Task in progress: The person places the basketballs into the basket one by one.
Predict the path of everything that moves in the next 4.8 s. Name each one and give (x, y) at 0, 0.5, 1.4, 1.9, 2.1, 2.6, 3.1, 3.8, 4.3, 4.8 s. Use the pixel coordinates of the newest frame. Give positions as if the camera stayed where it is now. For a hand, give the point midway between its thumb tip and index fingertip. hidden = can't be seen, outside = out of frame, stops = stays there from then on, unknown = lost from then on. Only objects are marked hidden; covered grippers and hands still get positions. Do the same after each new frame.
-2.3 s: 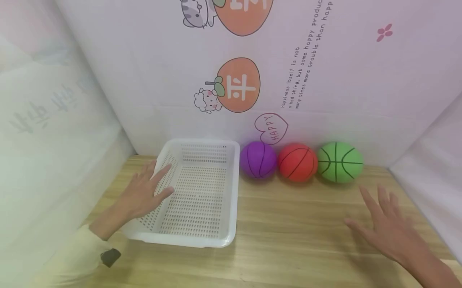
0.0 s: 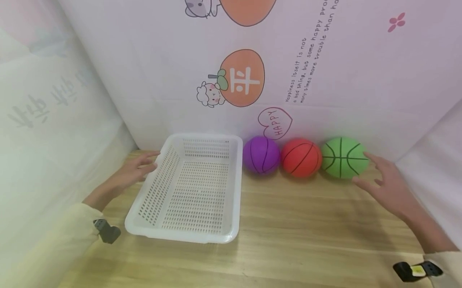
green basketball: (345, 158) (345, 158) (345, 158) (345, 158) (345, 158) (345, 158) (345, 158) (344, 157) (353, 156) (363, 148)
right hand: (365, 164) (367, 162) (372, 155) (377, 155) (376, 154) (372, 150) (362, 150) (358, 150) (369, 148) (382, 141)

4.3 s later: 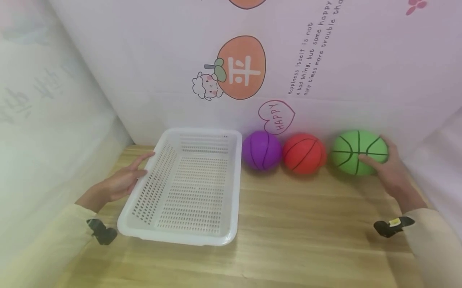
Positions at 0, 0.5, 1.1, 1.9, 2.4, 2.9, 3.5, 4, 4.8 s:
green basketball: (359, 153) (372, 145) (360, 138) (314, 148) (285, 154) (244, 169) (213, 187) (202, 199) (197, 206)
right hand: (376, 145) (391, 138) (380, 130) (331, 141) (299, 149) (258, 160) (225, 177) (206, 193) (200, 210)

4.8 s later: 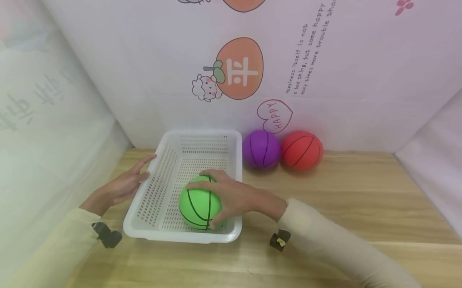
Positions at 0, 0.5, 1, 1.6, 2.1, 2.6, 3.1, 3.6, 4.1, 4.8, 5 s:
green basketball: (202, 202) (201, 205) (203, 205) (205, 206) (207, 189) stops
right hand: (203, 208) (203, 211) (201, 211) (204, 203) (213, 190) (229, 182) (248, 171) (269, 169) (286, 160) (303, 152) (308, 149)

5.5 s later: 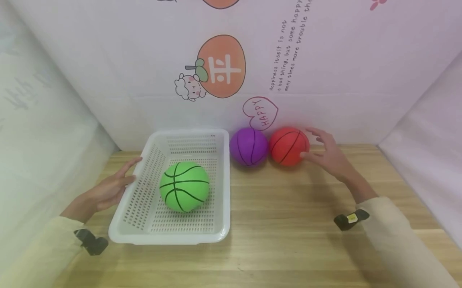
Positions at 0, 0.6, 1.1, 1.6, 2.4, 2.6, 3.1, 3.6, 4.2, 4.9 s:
red basketball: (289, 146) (289, 146) (289, 146) (289, 146) (288, 145) (289, 145) (297, 145) (306, 141) (295, 139) (274, 133)
right hand: (308, 141) (314, 139) (312, 137) (306, 137) (297, 138) (297, 138) (307, 138) (317, 133) (304, 130) (282, 124)

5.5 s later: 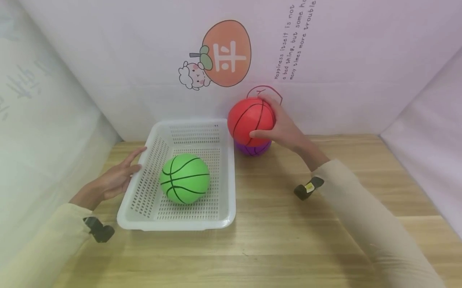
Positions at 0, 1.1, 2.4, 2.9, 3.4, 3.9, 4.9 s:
red basketball: (251, 122) (217, 124) (198, 134) (197, 138) (198, 140) (198, 142) (200, 144)
right hand: (258, 114) (222, 115) (199, 129) stops

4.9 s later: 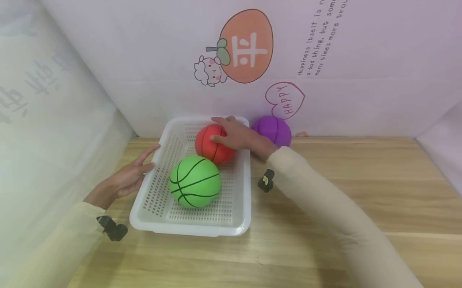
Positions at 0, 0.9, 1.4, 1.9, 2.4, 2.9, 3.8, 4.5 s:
right hand: (216, 128) (240, 122) (259, 119) (276, 118) (295, 120) (299, 127) (282, 129) (275, 129)

